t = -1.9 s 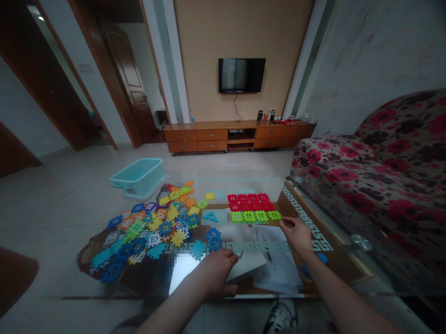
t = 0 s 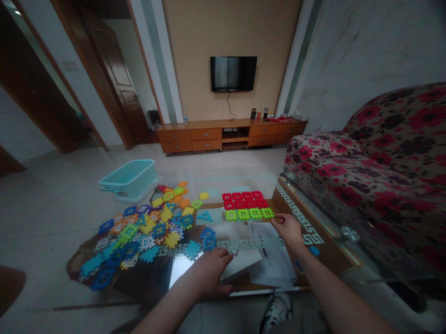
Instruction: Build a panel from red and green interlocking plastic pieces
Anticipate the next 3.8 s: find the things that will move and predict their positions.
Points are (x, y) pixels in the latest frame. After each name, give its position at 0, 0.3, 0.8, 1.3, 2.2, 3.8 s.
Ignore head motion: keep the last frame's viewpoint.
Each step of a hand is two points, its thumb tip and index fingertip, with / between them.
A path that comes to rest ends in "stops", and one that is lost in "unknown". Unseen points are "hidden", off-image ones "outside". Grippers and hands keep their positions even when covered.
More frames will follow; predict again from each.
left hand: (232, 295)/(236, 262) (232, 295)/(235, 263) (231, 295)/(236, 262) (231, 295)/(235, 263) (232, 294)/(236, 263) (220, 311)/(234, 268)
right hand: (273, 218)/(276, 217) (273, 218)/(275, 217) (273, 218)/(275, 217) (273, 219)/(275, 217) (273, 218)/(275, 217) (282, 221)/(281, 221)

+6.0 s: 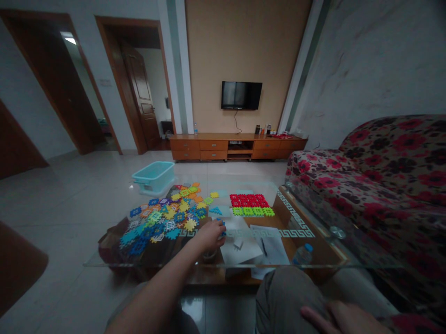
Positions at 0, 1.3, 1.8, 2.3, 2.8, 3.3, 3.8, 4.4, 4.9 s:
green interlocking square piece: (185, 192) (185, 192) (187, 189) (188, 191) (205, 193) (229, 216) (235, 214) stops
left hand: (224, 240)/(224, 237) (196, 202)/(194, 198) (189, 194)/(184, 189) (190, 194)/(185, 190) (211, 194)/(207, 188) (228, 214)/(229, 214) (219, 205)/(217, 200) stops

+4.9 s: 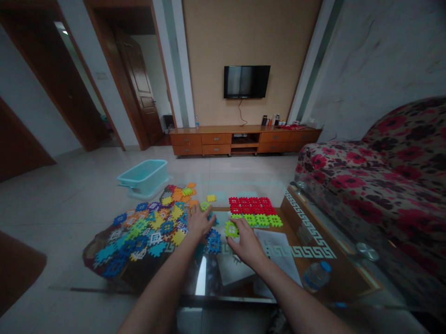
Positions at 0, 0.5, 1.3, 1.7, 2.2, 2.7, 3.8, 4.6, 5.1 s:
green interlocking square piece: (232, 229) (231, 230) (230, 232) (229, 235) (235, 232) (231, 239) (228, 237) stops
green interlocking square piece: (205, 205) (205, 206) (204, 205) (211, 212) (223, 224) (225, 234) (227, 236) stops
left hand: (214, 215)/(211, 205) (214, 214)/(211, 207) (207, 211)/(209, 203) (202, 211)/(206, 206) (218, 226)/(222, 223) (227, 235)/(223, 226) (225, 234)/(231, 235) (226, 240)/(229, 236) (227, 242)/(230, 240)
right hand: (231, 237)/(230, 220) (230, 238)/(229, 221) (229, 239)/(228, 222) (228, 242)/(227, 225) (230, 236)/(234, 224) (228, 248)/(228, 230) (228, 246)/(226, 225) (228, 248)/(225, 225) (228, 250)/(224, 228)

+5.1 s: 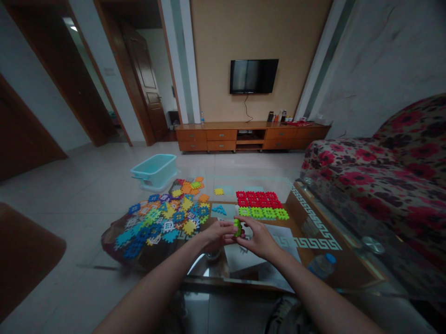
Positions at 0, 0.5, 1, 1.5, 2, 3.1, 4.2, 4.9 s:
green interlocking square piece: (238, 227) (240, 225) (243, 228) (243, 232) (239, 225) (240, 222) stops
green interlocking square piece: (236, 227) (238, 225) (242, 228) (242, 232) (238, 225) (240, 222) stops
left hand: (238, 230)/(240, 229) (234, 219)/(235, 219) (236, 235)/(240, 228) (237, 238)/(241, 234) (234, 228)/(233, 227) (234, 225)/(233, 224) (242, 228)/(238, 228) (241, 228)/(238, 231)
right hand: (238, 237)/(234, 218) (241, 234)/(238, 216) (243, 237)/(239, 220) (243, 241)/(238, 224) (246, 233)/(248, 219) (246, 227)/(246, 227) (250, 225)/(250, 223) (248, 227)/(249, 228)

